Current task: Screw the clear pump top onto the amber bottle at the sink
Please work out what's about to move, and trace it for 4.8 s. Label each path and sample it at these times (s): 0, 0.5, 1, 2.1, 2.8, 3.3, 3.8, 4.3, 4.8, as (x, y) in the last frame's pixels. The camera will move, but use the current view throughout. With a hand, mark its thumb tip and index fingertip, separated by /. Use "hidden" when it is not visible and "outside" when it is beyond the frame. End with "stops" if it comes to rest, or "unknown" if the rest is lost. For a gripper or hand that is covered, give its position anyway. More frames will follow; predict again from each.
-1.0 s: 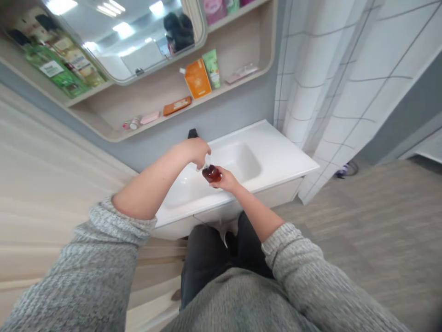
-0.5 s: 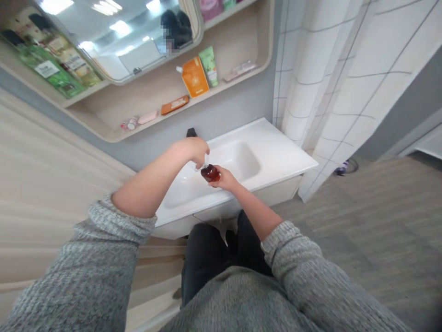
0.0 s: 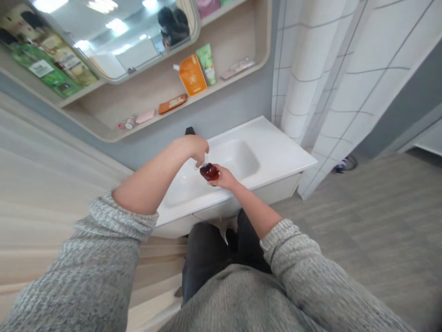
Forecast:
amber bottle: (210, 172) (210, 171) (210, 172) hidden (284, 146) (277, 148) stops
small clear bottle: (205, 160) (205, 159) (198, 160) (184, 191) (185, 190) (185, 188) (192, 189) (195, 185) (196, 187)
white pump top with tube: hidden hidden hidden (142, 208) (142, 208) (142, 208) (142, 208) (145, 208) (152, 204)
left hand: (200, 164)/(207, 155) (199, 165)/(208, 155) (194, 167)/(202, 155) (190, 195)/(180, 188) (189, 195)/(179, 188) (189, 193)/(180, 187) (194, 196)/(188, 182) (155, 206)/(152, 203) (162, 200)/(161, 197)

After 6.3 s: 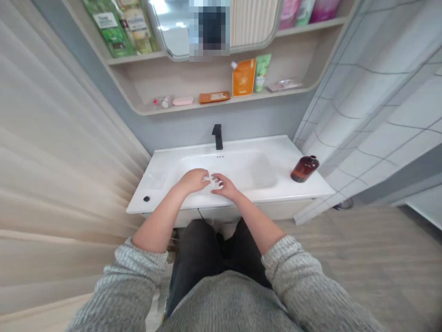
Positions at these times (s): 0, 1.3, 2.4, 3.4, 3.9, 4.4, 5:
small clear bottle: (216, 184) (215, 183) (217, 186) (144, 192) (151, 183) (158, 175) (158, 175)
white pump top with tube: (207, 179) (207, 180) (209, 181) (135, 190) (146, 178) (155, 168) (155, 168)
black bottle cap: (146, 198) (146, 198) (146, 198) hidden hidden hidden (190, 189)
left hand: (209, 182)/(211, 179) (208, 183)/(212, 178) (210, 180)/(206, 183) (150, 193)/(136, 193) unknown
right hand: (211, 192)/(210, 177) (211, 192)/(210, 177) (216, 182)/(212, 177) (212, 187)/(210, 181) (212, 187)/(211, 183) (212, 186)/(211, 184) (241, 180)/(243, 180)

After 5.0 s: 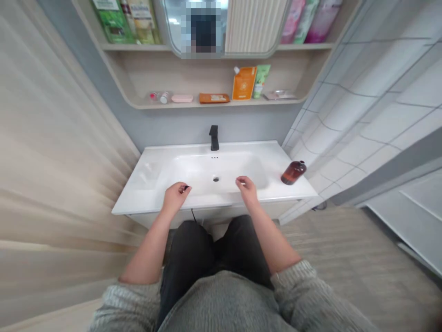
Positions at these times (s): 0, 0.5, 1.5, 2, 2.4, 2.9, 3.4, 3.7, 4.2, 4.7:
amber bottle: (293, 172) (294, 171) (220, 174) (216, 179) stops
black bottle cap: (186, 188) (191, 186) (205, 167) (211, 171) stops
left hand: (188, 187)/(186, 188) (195, 186)/(193, 185) (208, 170)/(205, 168) (211, 172)/(211, 169) stops
right hand: (237, 181)/(238, 181) (284, 173)/(305, 167) (215, 181)/(221, 168) (213, 187)/(214, 174) stops

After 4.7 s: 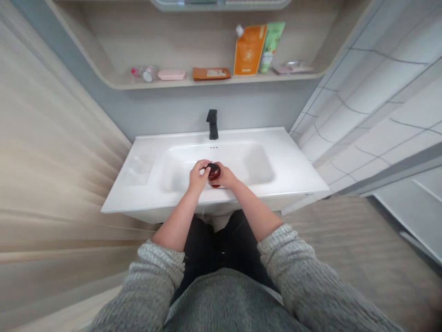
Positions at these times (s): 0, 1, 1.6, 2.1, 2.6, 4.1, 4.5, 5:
amber bottle: (213, 173) (213, 173) (174, 174) (116, 192) (121, 194) stops
small clear bottle: (141, 167) (141, 167) (141, 167) (141, 167) (141, 167) (142, 166) (208, 177) (220, 182)
white pump top with tube: (137, 160) (137, 160) (137, 160) (137, 160) (137, 160) hidden (199, 171) (215, 179)
black bottle cap: (210, 167) (211, 166) (159, 166) (106, 186) stops
left hand: (209, 167)/(208, 164) (216, 172)/(210, 159) (176, 172)/(164, 166) (131, 186)/(107, 183) (174, 187)/(172, 194) (142, 173)/(133, 172) (200, 176)/(201, 173) (217, 183)/(218, 180)
right hand: (210, 182)/(211, 167) (209, 181)/(210, 164) (207, 180)/(207, 166) (211, 183)/(211, 184) (239, 182)/(241, 184) (239, 182)/(241, 185) (221, 191)/(220, 171) (214, 197)/(217, 170)

